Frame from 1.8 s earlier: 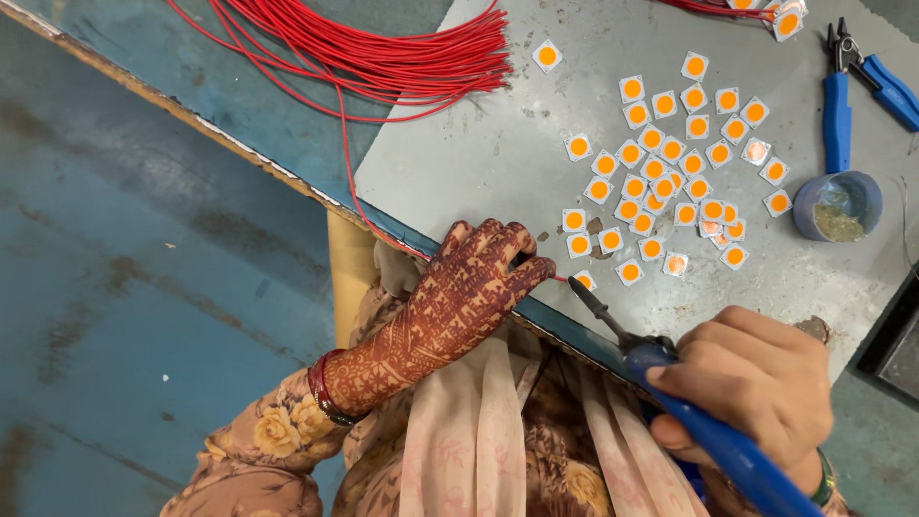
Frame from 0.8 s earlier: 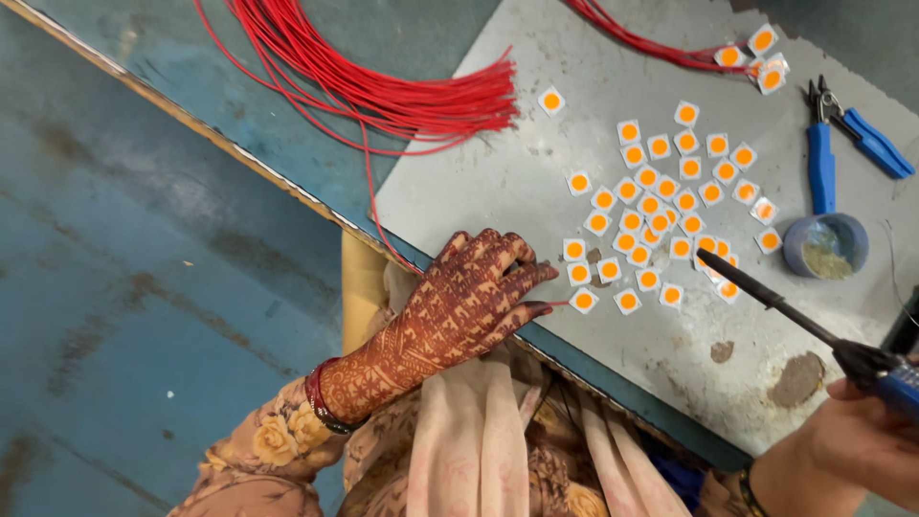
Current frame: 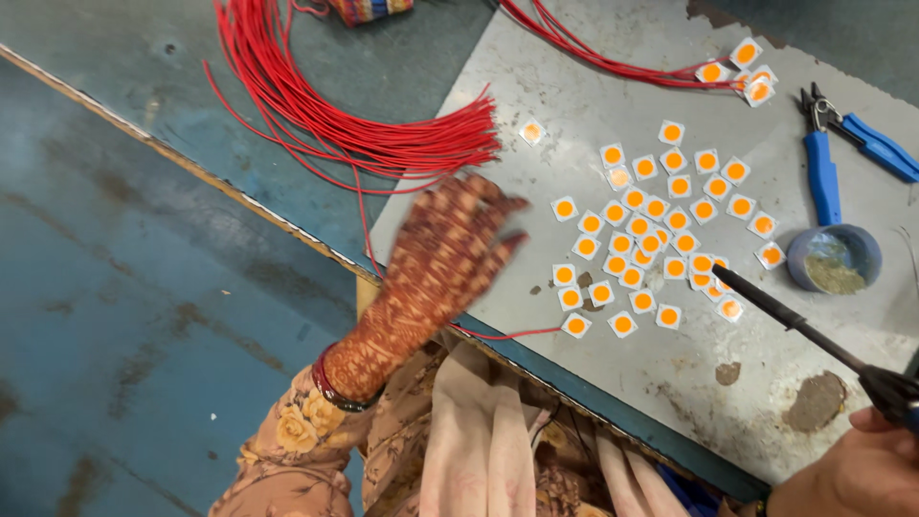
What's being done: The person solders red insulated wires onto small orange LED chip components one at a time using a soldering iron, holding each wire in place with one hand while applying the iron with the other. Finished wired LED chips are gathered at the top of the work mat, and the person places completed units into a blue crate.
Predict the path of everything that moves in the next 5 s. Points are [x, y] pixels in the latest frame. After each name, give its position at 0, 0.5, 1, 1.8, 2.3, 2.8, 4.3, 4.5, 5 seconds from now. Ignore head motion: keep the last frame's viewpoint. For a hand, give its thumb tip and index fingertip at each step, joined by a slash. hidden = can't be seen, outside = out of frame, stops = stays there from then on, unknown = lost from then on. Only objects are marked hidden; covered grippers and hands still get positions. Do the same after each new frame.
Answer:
blue soldering iron: [890, 391] [892, 377] [898, 396] [706, 325] [678, 317] [672, 313] [844, 359] outside [910, 378]
orange LED chip: [564, 274] [564, 274] [564, 274] [564, 274] [564, 274] [564, 274] [564, 274] [564, 274] [561, 231]
red wire: hidden hidden [390, 205] [395, 186] [401, 187] [401, 186] [408, 193] [408, 193] [380, 204]
left hand: [514, 239]/[515, 203] [461, 173]/[452, 151] [513, 236]/[522, 221] [523, 246]/[542, 243] [522, 245]/[544, 242] [522, 246]/[543, 244] [532, 253]/[549, 245] [528, 251]/[546, 242] [521, 271]/[529, 237]
right hand: outside/[903, 428] outside/[914, 410] outside [742, 362]/[770, 310] [696, 345]/[722, 301] [691, 343]/[712, 300] outside/[918, 406] outside outside

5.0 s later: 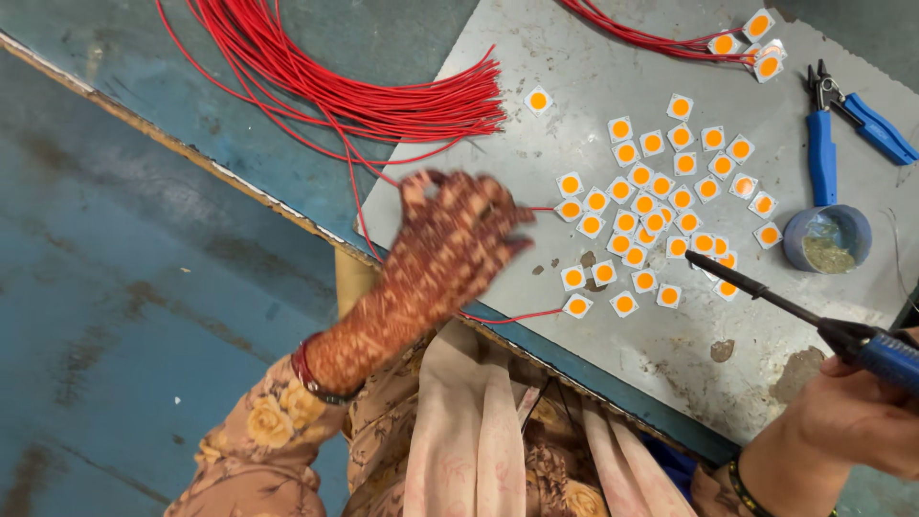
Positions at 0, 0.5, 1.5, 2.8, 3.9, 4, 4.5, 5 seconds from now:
blue soldering iron: [873, 350] [857, 339] [849, 337] [692, 331] [694, 332] [684, 334] [661, 333] [680, 326]
red wire: [385, 177] [409, 200] stops
left hand: [524, 251]/[533, 216] [546, 267]/[573, 242] [462, 138]/[458, 117] [520, 284]/[535, 265] [521, 281]/[539, 263] [521, 282]/[541, 261] [523, 283]/[543, 262] [535, 279]/[544, 258]
right hand: outside/[892, 385] [912, 387]/[871, 369] [906, 390]/[869, 370] [724, 389]/[732, 311] [727, 398]/[740, 316] [708, 396]/[728, 315] [663, 384]/[688, 318] [694, 391]/[720, 308]

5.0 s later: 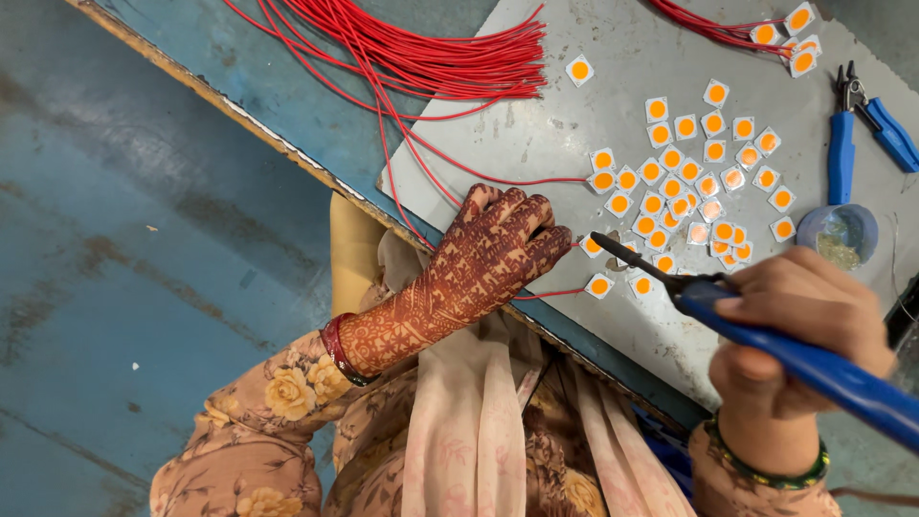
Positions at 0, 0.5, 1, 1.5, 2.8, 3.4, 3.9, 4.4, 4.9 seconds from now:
blue soldering iron: [718, 306] [787, 320] [872, 353] [853, 356] [873, 373] [843, 373] [830, 342] [901, 363] [917, 383]
orange LED chip: [599, 286] [599, 286] [599, 286] [579, 287] outside hidden hidden hidden hidden
orange LED chip: [602, 181] [602, 181] [602, 181] [573, 272] outside hidden hidden hidden hidden
red wire: [398, 208] [398, 208] [398, 208] [377, 204] hidden hidden hidden hidden hidden
red wire: [448, 159] [448, 159] [448, 159] [427, 177] hidden hidden hidden hidden hidden
red wire: [435, 181] [433, 183] [414, 159] [403, 185] hidden hidden hidden hidden hidden
red wire: hidden hidden hidden hidden hidden hidden hidden [341, 126] [415, 178]
red wire: hidden hidden hidden hidden hidden hidden hidden [388, 108] [403, 148]
left hand: [550, 258]/[560, 238] [548, 257]/[557, 240] [541, 249]/[532, 172] [499, 282]/[507, 248] outside outside [454, 120]/[439, 86] [490, 153]/[492, 134] [601, 308]/[606, 266]
right hand: [736, 367]/[754, 292] [863, 407]/[843, 338] outside/[854, 396] [898, 425]/[818, 393] outside/[883, 385] [881, 431]/[831, 385] [861, 408]/[802, 377] outside/[865, 390] outside/[918, 392]

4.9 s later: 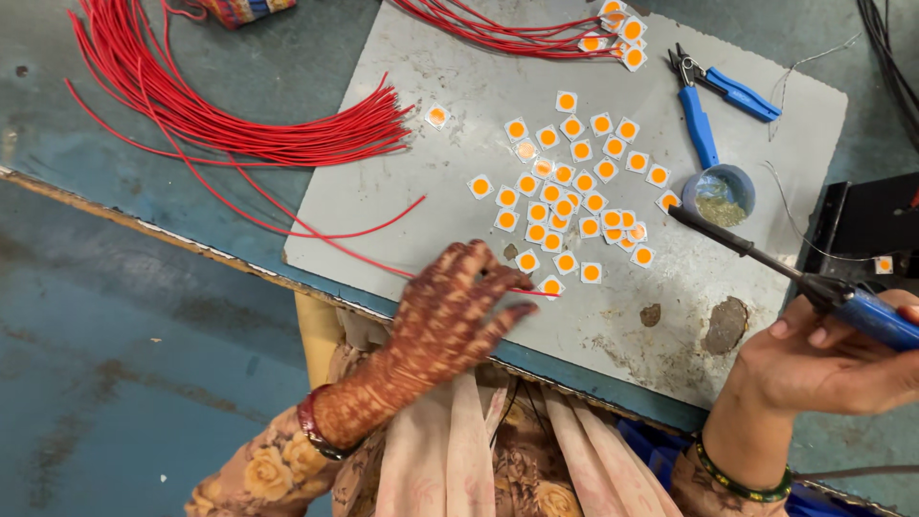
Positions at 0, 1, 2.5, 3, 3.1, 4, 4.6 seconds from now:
blue soldering iron: [859, 309] [858, 308] [679, 351] [677, 351] [677, 351] [640, 356] [838, 284]
red wire: [323, 238] [326, 259] [326, 272] stops
left hand: [530, 312]/[521, 272] [526, 289]/[532, 260] [523, 316]/[513, 307] [524, 313]/[514, 306] [524, 312]/[513, 305] [526, 314]/[516, 305] [527, 312]/[513, 283]
right hand: outside/[865, 317] outside/[837, 342] [727, 405]/[719, 331] [724, 404]/[718, 332] [722, 404]/[716, 331] [637, 407]/[655, 344] [895, 365]/[809, 324]

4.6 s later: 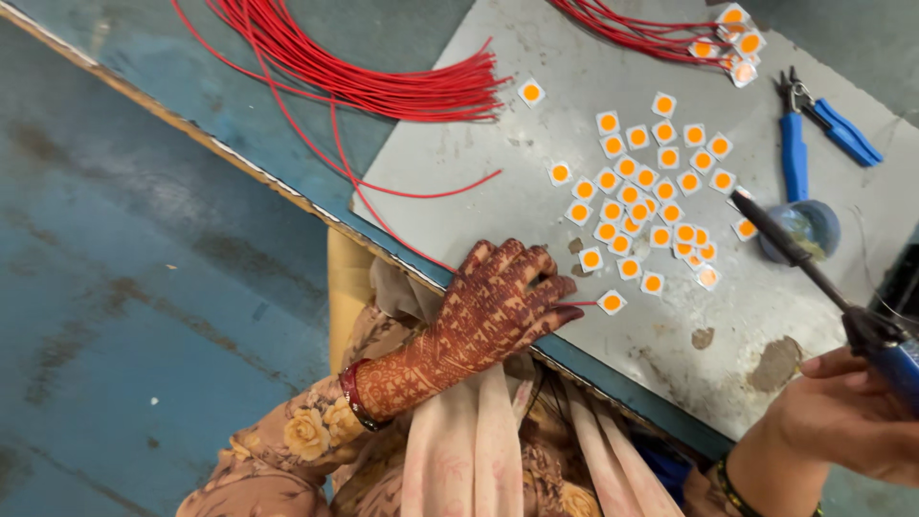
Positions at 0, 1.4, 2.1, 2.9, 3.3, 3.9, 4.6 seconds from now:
blue soldering iron: [885, 349] [863, 355] [812, 355] [695, 316] [696, 317] [697, 318] [679, 318]
orange LED chip: [612, 303] [591, 295] stops
orange LED chip: [590, 258] [568, 262] [576, 264] stops
red wire: [388, 233] [364, 232] stops
red wire: [327, 161] [398, 191] [352, 212] [350, 215] [352, 218] stops
left hand: [570, 313]/[562, 281] [572, 276]/[572, 242] [528, 250]/[538, 227] [547, 262]/[544, 252] stops
right hand: outside/[842, 383] outside/[860, 364] outside/[889, 387] [722, 367]/[729, 304] [725, 371]/[733, 305] [729, 374]/[736, 306] [694, 355]/[707, 304]

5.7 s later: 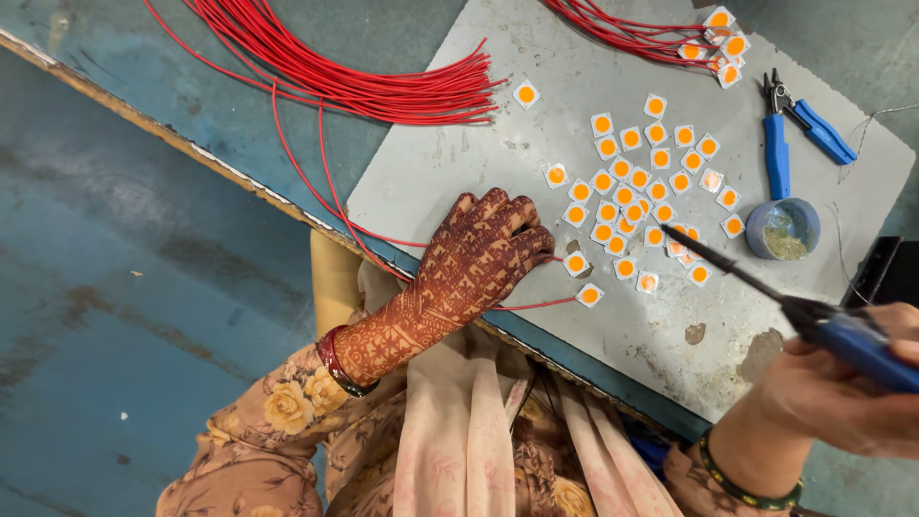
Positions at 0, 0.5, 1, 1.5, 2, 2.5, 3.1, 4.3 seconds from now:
blue soldering iron: [841, 335] [864, 267] [858, 302] [837, 288] [816, 307] [789, 312] [687, 300] [669, 289]
orange LED chip: [576, 214] [576, 214] [560, 228] [554, 232] stops
red wire: hidden hidden hidden hidden hidden [369, 146] [380, 171] [383, 175]
left hand: [545, 260]/[541, 248] [530, 233]/[530, 203] [554, 233]/[548, 198] [549, 247]/[545, 205] [437, 98]/[437, 76] [508, 213]/[506, 195] [520, 248]/[526, 233] [523, 243]/[525, 235]
right hand: outside/[867, 361] [907, 371]/[839, 352] [897, 380]/[823, 350] [873, 363]/[811, 341] [863, 361]/[793, 332] [868, 373]/[841, 328] [720, 347]/[734, 291] [689, 326]/[708, 278]

